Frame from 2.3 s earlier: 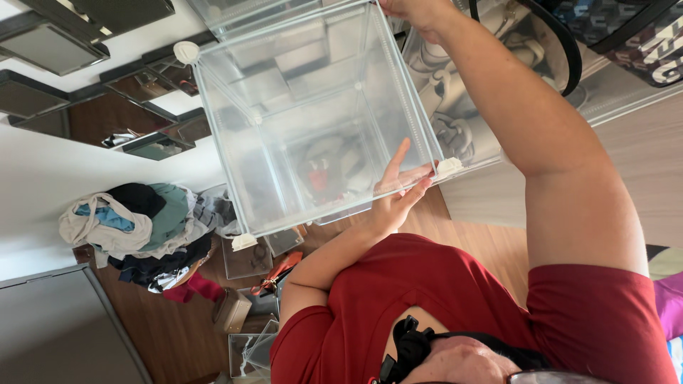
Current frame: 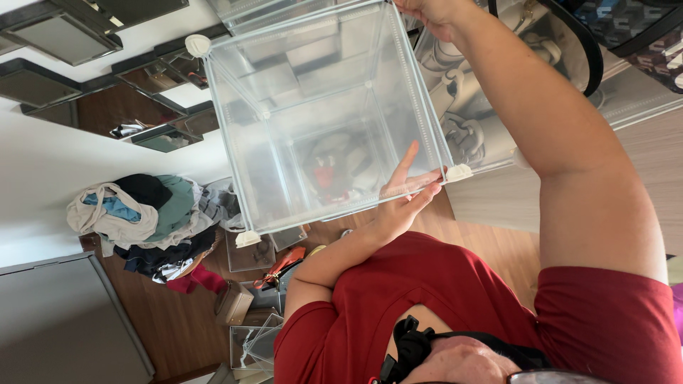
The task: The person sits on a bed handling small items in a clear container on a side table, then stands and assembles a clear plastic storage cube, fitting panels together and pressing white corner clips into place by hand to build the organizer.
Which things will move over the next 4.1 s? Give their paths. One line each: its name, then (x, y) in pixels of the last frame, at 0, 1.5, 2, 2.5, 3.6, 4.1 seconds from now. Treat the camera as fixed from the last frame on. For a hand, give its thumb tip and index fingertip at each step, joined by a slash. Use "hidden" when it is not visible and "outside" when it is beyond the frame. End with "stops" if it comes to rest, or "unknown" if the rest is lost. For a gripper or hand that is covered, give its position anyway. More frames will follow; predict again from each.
clear plastic cube panel: (326, 114) (327, 112) (328, 112) (318, 116) (314, 123) (312, 126)

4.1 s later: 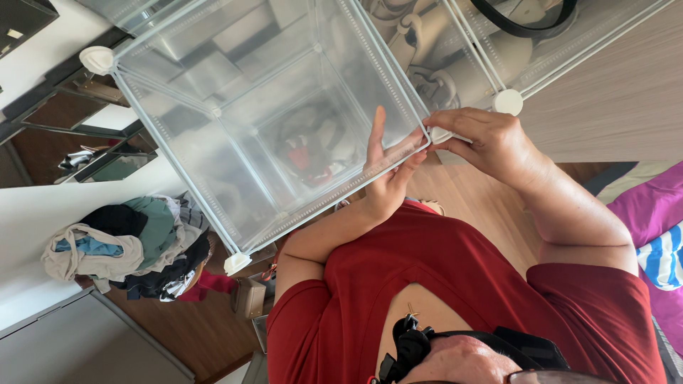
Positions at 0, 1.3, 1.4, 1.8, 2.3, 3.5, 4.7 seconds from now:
clear plastic cube panel: (273, 111) (270, 109) (271, 109) (272, 110) (284, 92) stops
white corner clip: (441, 134) (432, 146) (435, 148) (445, 144) (512, 65) hidden hidden
left hand: (416, 156)/(376, 114) (414, 149)/(380, 110) (415, 149)/(380, 110) (418, 153)/(381, 109) (423, 143)/(390, 107) (423, 135)/(398, 134) (424, 128)/(401, 131)
right hand: (437, 146)/(431, 118) (426, 142)/(422, 120) (429, 142)/(426, 121) (437, 153)/(437, 128) (477, 66)/(473, 55) outside outside

